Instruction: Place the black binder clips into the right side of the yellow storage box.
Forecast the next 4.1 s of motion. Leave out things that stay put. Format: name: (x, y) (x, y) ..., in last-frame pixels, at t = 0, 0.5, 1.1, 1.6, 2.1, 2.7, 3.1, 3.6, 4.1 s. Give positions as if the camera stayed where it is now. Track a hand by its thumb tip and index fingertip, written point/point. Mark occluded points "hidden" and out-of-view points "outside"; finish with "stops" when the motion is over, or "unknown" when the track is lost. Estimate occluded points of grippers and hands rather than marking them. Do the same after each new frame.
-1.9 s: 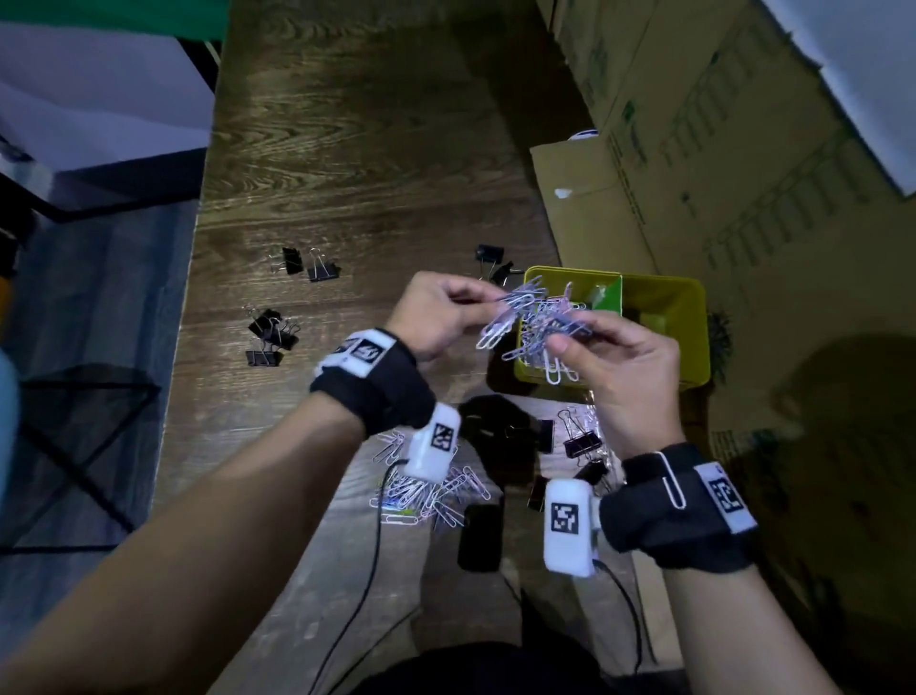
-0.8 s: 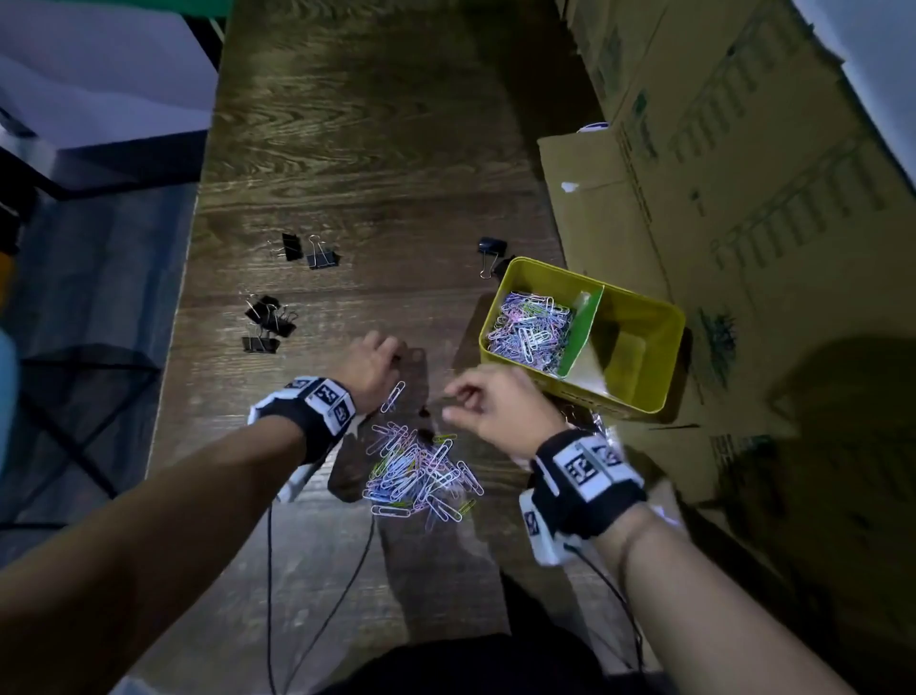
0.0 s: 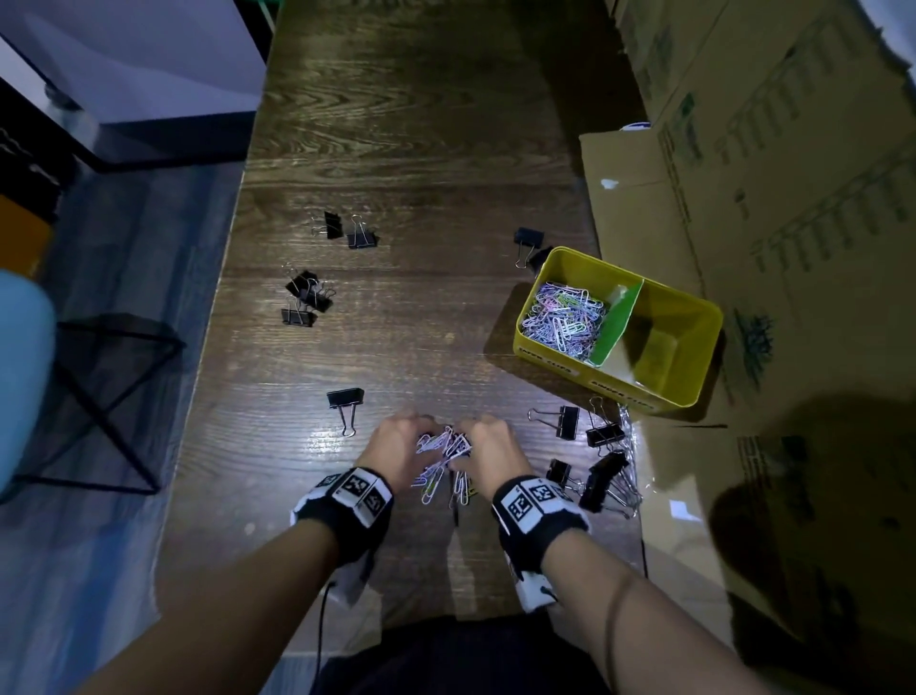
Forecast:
bunch of colored paper clips: hidden (398, 427) (495, 305) (577, 303) hidden hidden hidden hidden hidden
bunch of colored paper clips: hidden (458, 428) (540, 381) (617, 300) (568, 300) hidden hidden hidden hidden
bunch of colored paper clips: hidden hidden hidden hidden hidden hidden hidden (406, 429) (421, 370)
bunch of colored paper clips: hidden hidden hidden hidden hidden hidden hidden (469, 450) (496, 400)
left hand: (440, 458)/(439, 435) (407, 435)/(413, 426) (498, 311)/(512, 307) (571, 331)/(579, 305) (448, 379)/(460, 371) (433, 504)/(423, 431) (431, 469)/(440, 437) (416, 445)/(420, 427) (416, 384)/(423, 365)
right hand: (450, 463)/(455, 429) (460, 444)/(463, 430) (533, 372)/(543, 355) (608, 285)/(620, 276) (556, 307)/(569, 291) (437, 508)/(477, 413) (464, 462)/(448, 431) (458, 446)/(464, 432) (480, 392)/(488, 373)

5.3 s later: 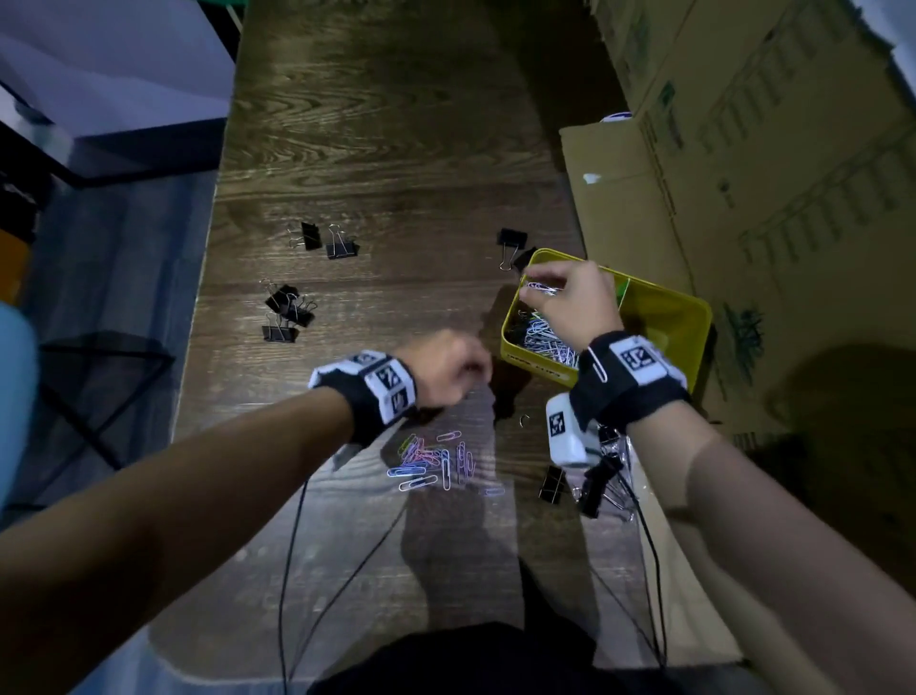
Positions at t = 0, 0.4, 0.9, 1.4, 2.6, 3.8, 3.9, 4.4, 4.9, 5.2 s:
left hand: (467, 376)/(485, 383) (435, 492)/(458, 468) (429, 495)/(434, 429) (429, 480)/(441, 464) (492, 318)/(506, 304) (422, 482)/(450, 444) (428, 498)/(446, 456) (397, 514)/(415, 500) (422, 476)/(435, 466) (428, 486)/(431, 482)
right hand: (520, 289)/(526, 271) (482, 509)/(496, 501) (444, 507)/(453, 435) (453, 480)/(443, 471) (549, 367)/(560, 343) (465, 481)/(443, 461) (454, 497)/(449, 461) (464, 496)/(453, 492) (453, 503)/(451, 489) (459, 488)/(451, 490)

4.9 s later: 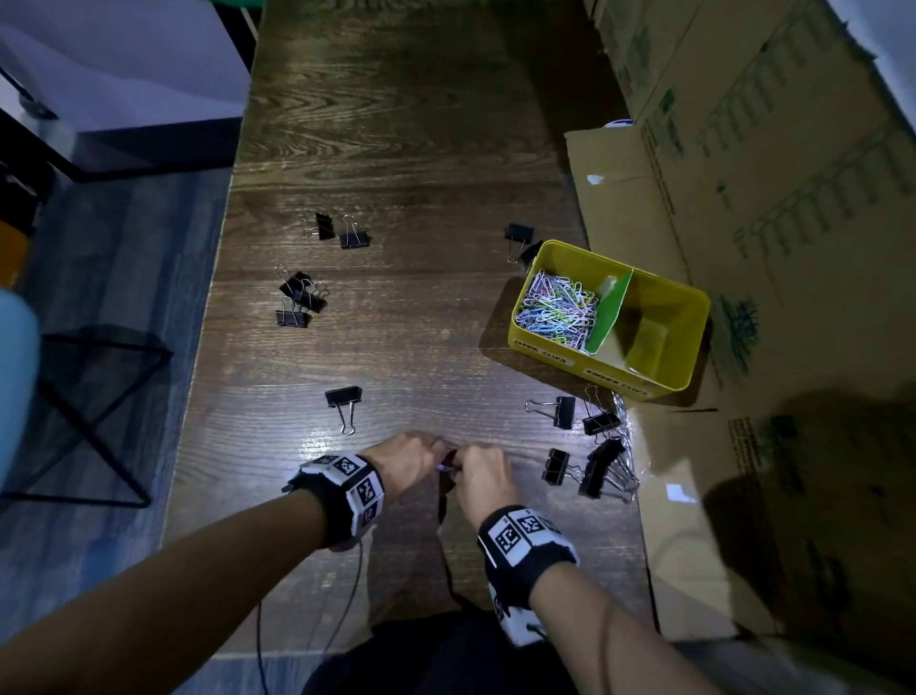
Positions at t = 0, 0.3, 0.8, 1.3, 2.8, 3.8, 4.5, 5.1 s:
few colored paper clips: hidden hidden (414, 416) hidden (416, 461) (468, 319) hidden hidden
few colored paper clips: hidden hidden (476, 446) (465, 434) hidden (607, 308) hidden hidden
pile of black binder clips: (587, 446) (587, 446) (587, 446) (587, 446) (587, 446) (587, 446) (587, 446) (509, 410)
left hand: (431, 457)/(442, 448) (437, 465)/(439, 462) (410, 429)/(418, 416) (423, 422)/(397, 435) (427, 467)/(418, 460) (472, 317)/(476, 320) (598, 385)/(601, 387) (522, 438)/(541, 414)
right hand: (460, 482)/(458, 470) (466, 469)/(458, 471) (478, 444)/(476, 432) (463, 436)/(466, 429) (458, 477)/(464, 485) (603, 289)/(590, 287) (658, 291)/(643, 290) (600, 360)/(603, 353)

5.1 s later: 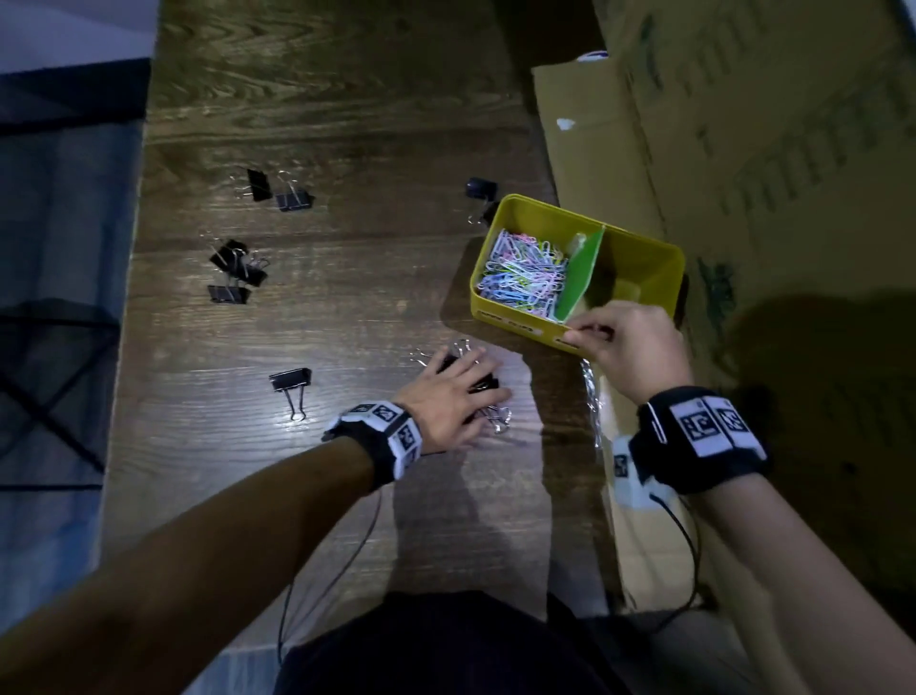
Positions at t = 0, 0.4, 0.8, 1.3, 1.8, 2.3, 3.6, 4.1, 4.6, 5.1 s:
black binder clip: (259, 183) (259, 183) (259, 183) (282, 191) hidden hidden hidden hidden hidden hidden
pile of black binder clips: (472, 387) (367, 374) (360, 375) (360, 375) (342, 366) (346, 393) (356, 458) stops
handful of black binder clips: hidden hidden hidden hidden hidden hidden (489, 360) (422, 385) (416, 393) (471, 355)
handful of black binder clips: hidden hidden hidden hidden hidden hidden hidden (330, 335) (331, 328) (384, 346)
left hand: (485, 418)/(506, 390) (368, 366)/(379, 325) (257, 227)/(241, 176) (297, 232)/(306, 194) (324, 320)/(345, 299) (327, 328)/(344, 305) (354, 367)/(345, 344) (322, 341)/(321, 334) (361, 282)/(337, 304) (396, 362)/(389, 339)
right hand: (565, 333)/(569, 326) (520, 279)/(523, 260) (410, 211)/(457, 172) (420, 189)/(449, 167) (354, 302)/(363, 280) (358, 349)/(362, 312) (488, 335)/(472, 337) (396, 407)/(393, 370) (401, 397)/(412, 391) (463, 344)/(454, 336)

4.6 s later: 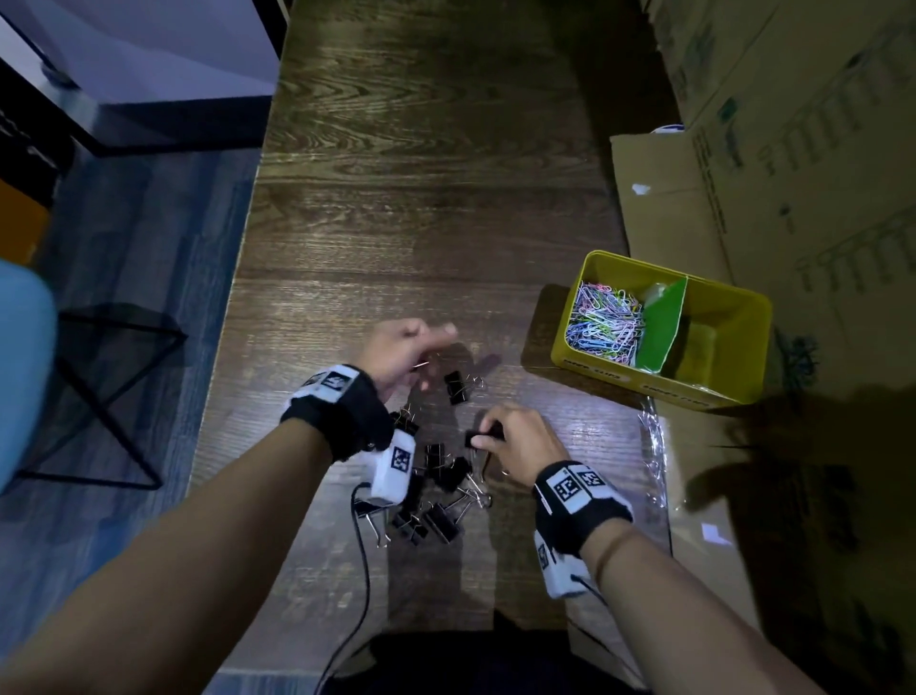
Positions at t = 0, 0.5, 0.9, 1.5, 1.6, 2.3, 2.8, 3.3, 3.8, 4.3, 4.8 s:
yellow storage box: (663, 330) (663, 330) (663, 330) (661, 334) (653, 332) (473, 324) (467, 331) stops
handful of black binder clips: (485, 434) (550, 405) (715, 368) (707, 349) (700, 345) (509, 337) (501, 341) stops
handful of black binder clips: (422, 367) (457, 385) (535, 333) hidden hidden hidden hidden hidden hidden hidden hidden
handful of black binder clips: hidden hidden hidden hidden hidden (394, 422) (390, 423) (335, 425) (387, 446) (370, 451) (350, 430)
handful of black binder clips: hidden hidden hidden hidden hidden hidden (439, 463) (489, 427) (458, 482) (479, 474) (496, 481)
left hand: (455, 327)/(430, 346) (468, 402)/(461, 379) (535, 313)/(560, 317) (747, 290)/(739, 300) (690, 299)/(685, 310) (399, 439)/(403, 410) (406, 430)/(402, 413) (345, 392)/(352, 404) (377, 462)/(402, 427) (375, 483)/(388, 449) (367, 436)/(382, 408)
right hand: (473, 437)/(483, 432) (546, 394)/(536, 385) (723, 351)/(723, 331) (756, 339)/(762, 320) (729, 374)/(731, 347) (531, 369)/(555, 320) (437, 481)/(432, 440) (482, 453)/(475, 403) (443, 507)/(446, 458) (468, 493)/(475, 460) (477, 478)/(483, 464)

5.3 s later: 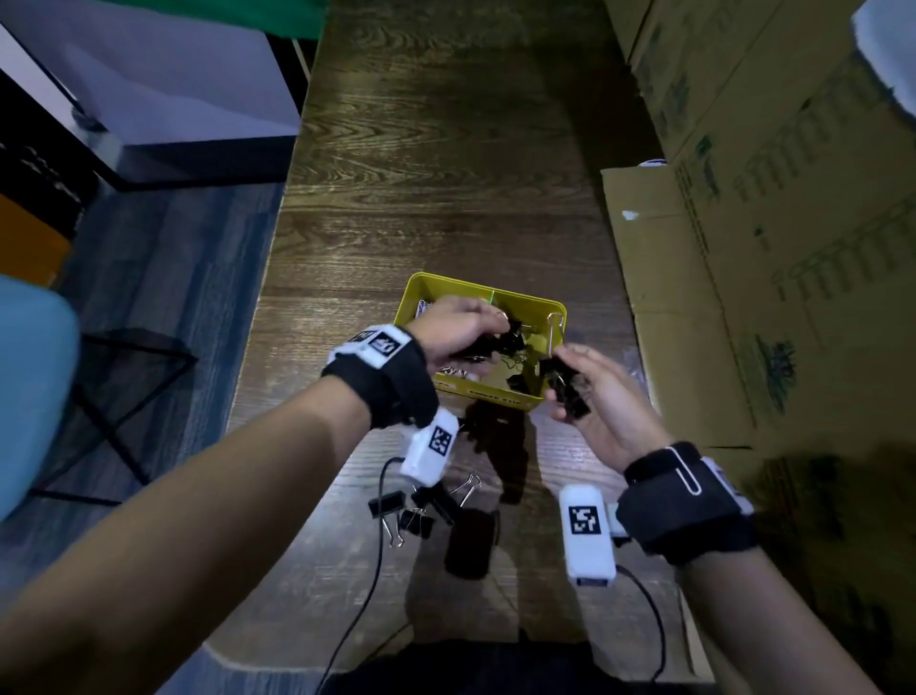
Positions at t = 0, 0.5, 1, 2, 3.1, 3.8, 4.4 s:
handful of black binder clips: (564, 387) (530, 317) hidden hidden hidden hidden hidden
handful of black binder clips: hidden hidden (454, 432) (372, 482) (456, 348) hidden hidden
handful of black binder clips: hidden hidden hidden (428, 490) (523, 400) (504, 306) hidden
left hand: (511, 326)/(510, 321) (510, 337)/(512, 310) (453, 445)/(473, 411) (392, 507)/(387, 490) (473, 329)/(484, 330) (486, 351)/(491, 358) (320, 665)/(314, 679)
right hand: (557, 350)/(554, 355) (519, 306)/(524, 292) (477, 478)/(465, 458) (435, 481)/(445, 467) (523, 384)/(507, 392) (506, 297)/(499, 303) (419, 549)/(402, 490)

